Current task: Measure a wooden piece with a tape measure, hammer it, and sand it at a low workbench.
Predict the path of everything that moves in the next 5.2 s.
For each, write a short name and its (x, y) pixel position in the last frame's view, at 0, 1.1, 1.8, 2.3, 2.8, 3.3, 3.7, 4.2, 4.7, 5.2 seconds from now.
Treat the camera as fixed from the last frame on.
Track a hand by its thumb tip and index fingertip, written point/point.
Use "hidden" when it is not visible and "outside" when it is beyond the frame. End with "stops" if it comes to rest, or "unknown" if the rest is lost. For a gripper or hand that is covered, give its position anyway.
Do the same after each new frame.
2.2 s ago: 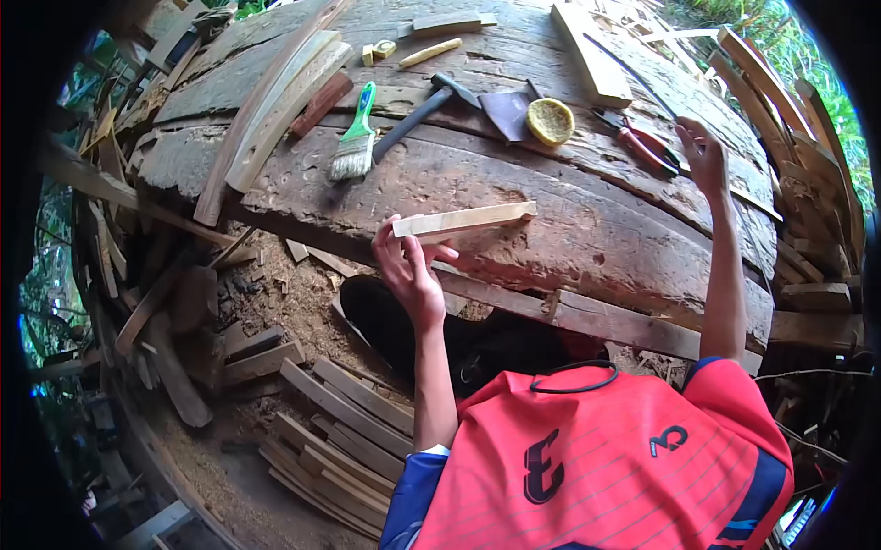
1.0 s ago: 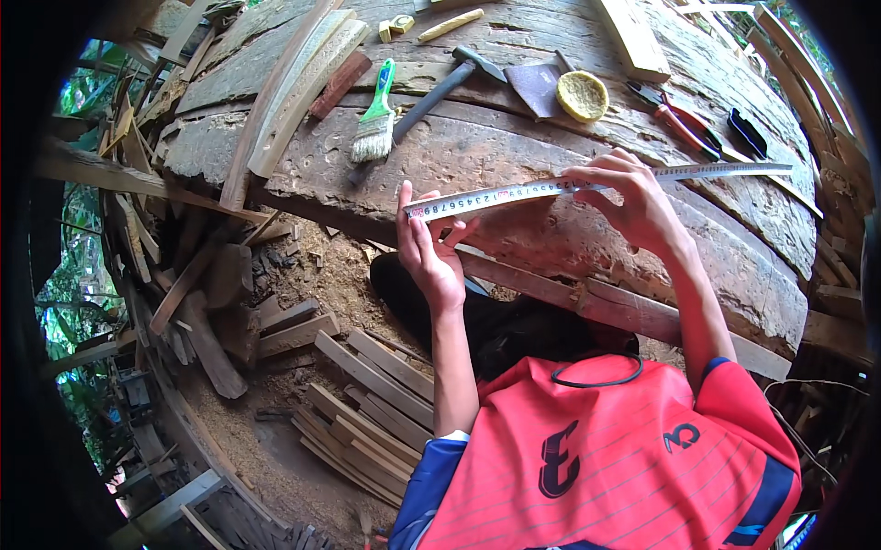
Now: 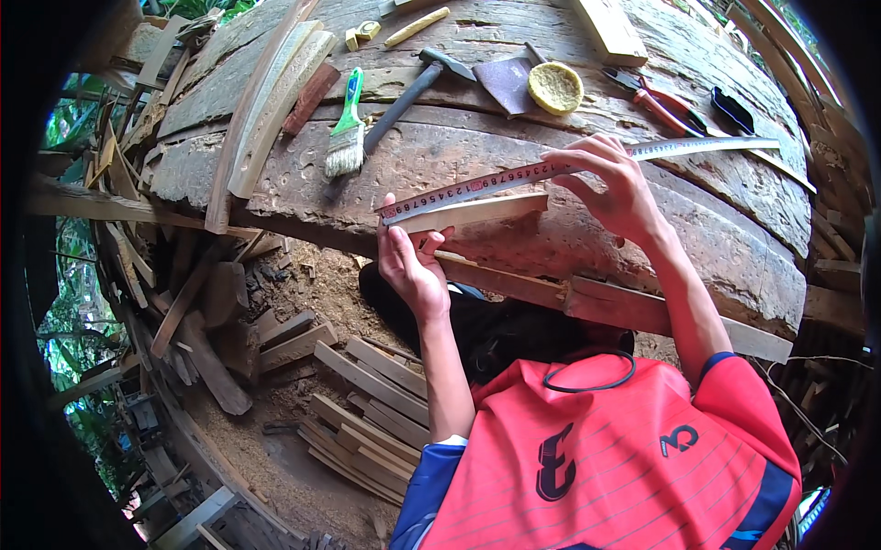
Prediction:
short pale wooden piece: (471, 213) (460, 197) (459, 201) (464, 207) (458, 210) (459, 202) (455, 209) (467, 206) (468, 208) (456, 205)
metal tape measure strip: (575, 162) (579, 181) (581, 181) (577, 167) (575, 162) (578, 161) (579, 154) (579, 149) (578, 150) (582, 161)
left hand: (389, 227)/(385, 196) (371, 233)/(377, 195) (394, 225)/(378, 198) (381, 233)/(375, 200) (370, 240)/(375, 200) (355, 257)/(371, 202) (378, 233)/(376, 200) (386, 228)/(376, 200) (378, 232)/(382, 202) (372, 239)/(386, 208)
right hand: (560, 181)/(549, 158) (571, 197)/(560, 178) (567, 203)/(547, 181) (566, 185)/(552, 161) (558, 183)/(543, 159) (568, 190)/(541, 166) (561, 174)/(543, 152) stops

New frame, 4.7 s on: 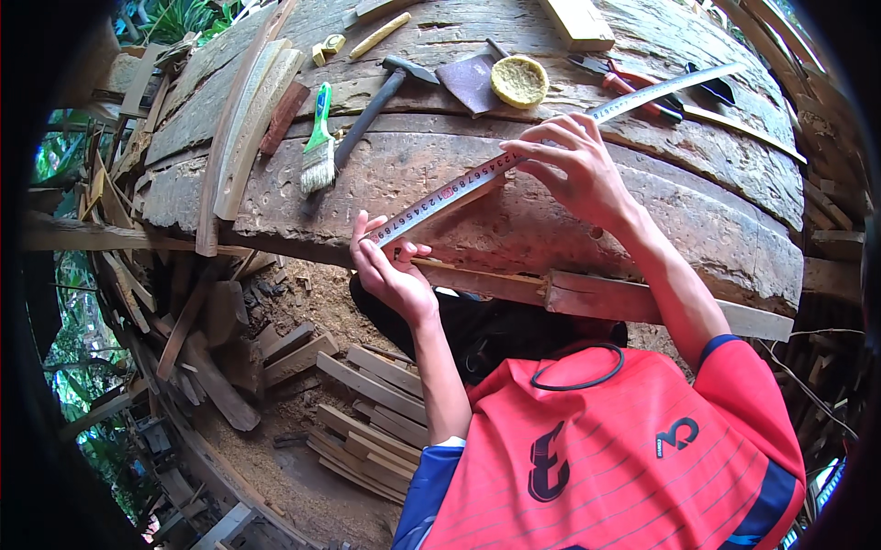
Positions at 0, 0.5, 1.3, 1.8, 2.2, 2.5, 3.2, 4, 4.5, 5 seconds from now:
metal tape measure strip: (548, 142) (551, 153) (550, 157) (550, 152) (550, 152) (552, 154) (549, 156) (554, 157) (555, 163) (558, 167)
right hand: (524, 167)/(507, 148) (526, 173)/(504, 147) (527, 177)/(508, 157) (527, 178)/(509, 156) (525, 176)/(511, 157) (526, 178)/(511, 160) (532, 178)/(510, 159) (533, 182)/(510, 160) (537, 190)/(514, 173) (540, 194)/(517, 175)

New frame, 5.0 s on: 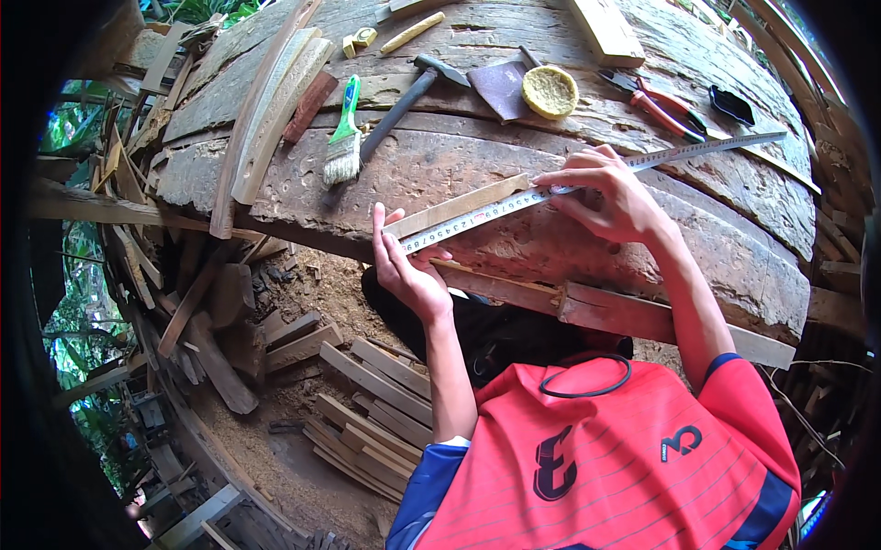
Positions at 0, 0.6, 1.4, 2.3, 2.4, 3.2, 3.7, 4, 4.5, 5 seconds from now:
short pale wooden piece: (457, 206) (457, 210) (443, 205) (443, 205) (449, 206) (455, 207) (441, 194) stops
metal tape measure strip: (581, 180) (575, 161) (585, 154) (592, 156) (593, 159) (599, 153) (714, 96) (724, 119) (732, 126) (732, 126)
black-handled hammer: (405, 104) (405, 104) (405, 104) (405, 104) (405, 104) (405, 104) (405, 104) (405, 104) (410, 108) (486, 145)
left hand: (374, 238)/(376, 204) (378, 238)/(372, 209) (387, 520)/(320, 520) (408, 202)/(362, 162) (417, 204)/(373, 161) (426, 220)/(383, 196) (386, 190)/(373, 173) (396, 160)/(366, 141) (390, 152)/(374, 156) (532, 198)/(470, 155)
right hand: (561, 205)/(540, 184) (555, 179)/(543, 156) (555, 171)/(544, 150) (555, 172)/(545, 150) (554, 174)/(545, 153) (572, 171)/(556, 146) (696, 95)/(692, 80) (709, 112)/(717, 88) (635, 133)/(631, 104) (464, 123)/(465, 143)

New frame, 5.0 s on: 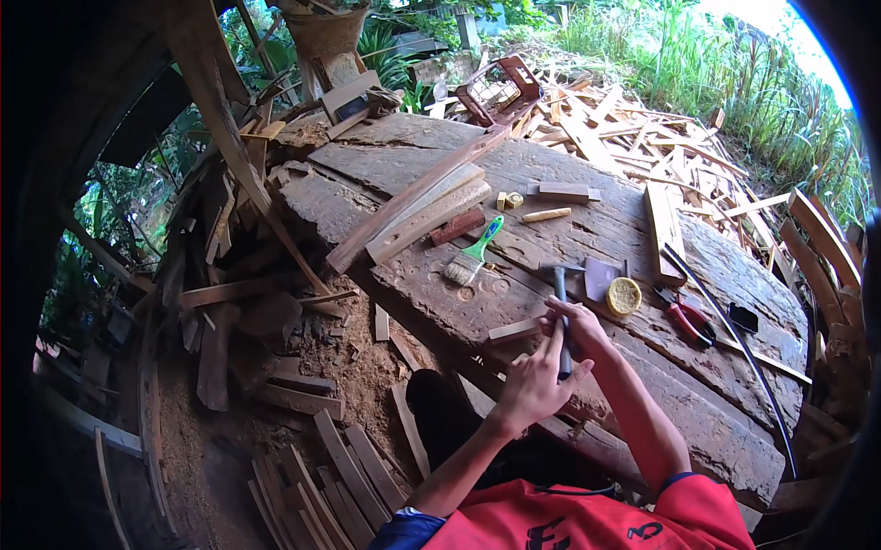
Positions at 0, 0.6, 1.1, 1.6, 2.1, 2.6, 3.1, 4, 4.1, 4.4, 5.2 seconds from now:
short pale wooden piece: (520, 330) (535, 323) (537, 322) (538, 320) (538, 320) (532, 322) (531, 322) (508, 322) stops
black-handled hammer: (562, 313) (605, 285) (590, 315) (570, 331) (569, 321) (580, 314) (585, 322) (578, 308) (575, 311) (579, 305) (588, 301)
left hand: (580, 354)/(551, 315) (539, 337)/(522, 308) (536, 332)/(528, 316) (536, 331)/(526, 315) (536, 332)/(522, 314) (533, 331)/(522, 319) (533, 331)/(522, 322) (529, 319)/(522, 305) stops
right hand: (552, 294)/(546, 308) (594, 304)/(600, 299) (585, 342)/(589, 332) (578, 354)/(577, 324) (577, 344)/(580, 297) (585, 342)/(581, 304) (602, 340)/(596, 303) (589, 341)/(584, 302) (587, 340)/(581, 302) (588, 331)/(582, 290) (593, 330)/(584, 295)

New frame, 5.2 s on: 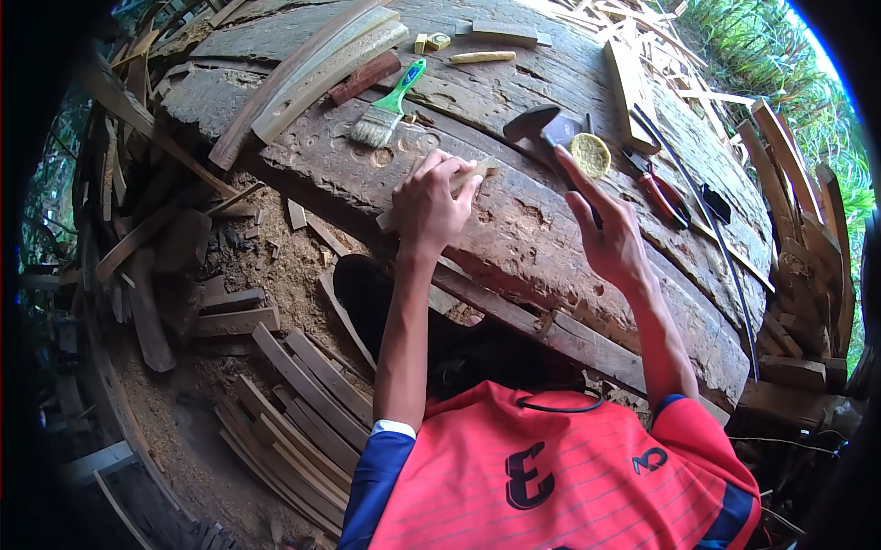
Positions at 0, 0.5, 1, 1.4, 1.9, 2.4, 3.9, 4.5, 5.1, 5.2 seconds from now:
short pale wooden piece: (452, 184) (444, 189) (453, 185) (451, 187) (451, 184) (450, 183) (452, 187) (479, 183) (469, 191) (474, 189)
black-handled hammer: (560, 162) (539, 173) (564, 170) (544, 181) (555, 175) (536, 186) (555, 166) (558, 170) (549, 177) (558, 171)
left hand: (476, 178)/(465, 169) (473, 180)/(462, 173) (478, 178)/(466, 170) (475, 179)/(464, 169) (474, 178)/(462, 169) (473, 180)/(461, 173) (450, 197)/(438, 186) (477, 194)/(462, 183) (451, 211)/(435, 200) (453, 209)/(437, 198)
right hand: (565, 199)/(552, 153) (560, 203)/(550, 163) (564, 200)/(560, 154) (554, 215)/(545, 173) (558, 211)/(551, 167) (553, 216)/(543, 171) (565, 199)/(560, 151) (565, 207)/(559, 157) stops

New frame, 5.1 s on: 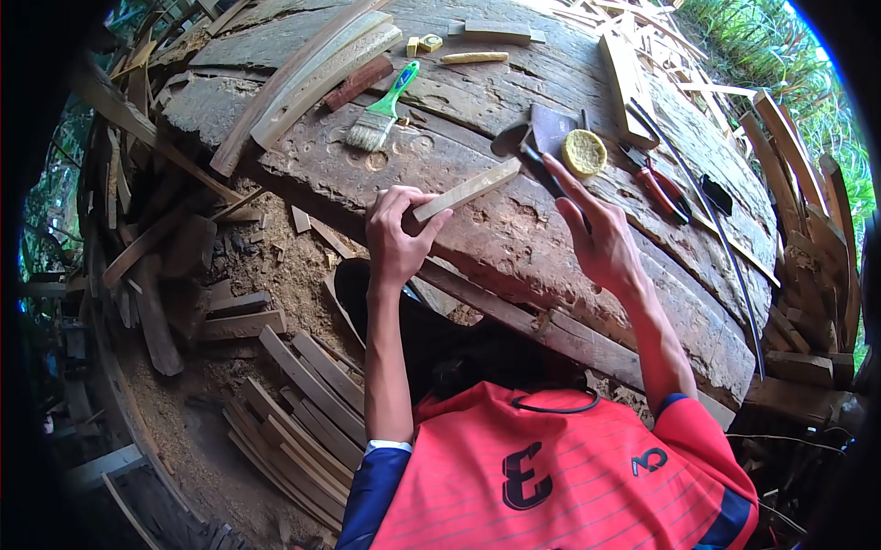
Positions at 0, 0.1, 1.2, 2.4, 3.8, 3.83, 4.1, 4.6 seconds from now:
short pale wooden piece: (465, 191) (470, 188) (472, 182) (481, 178) (474, 183) stops
black-handled hammer: (544, 175) (552, 168) (490, 202) (482, 217) (499, 203) (501, 201) (502, 203) (521, 188)
right hand: (558, 205)/(549, 158) (556, 203)/(550, 153) (511, 235)/(494, 184) (495, 250)/(477, 202) (518, 234)/(501, 186) (521, 231)/(505, 182) (524, 234)/(507, 187) (541, 212)/(530, 166)

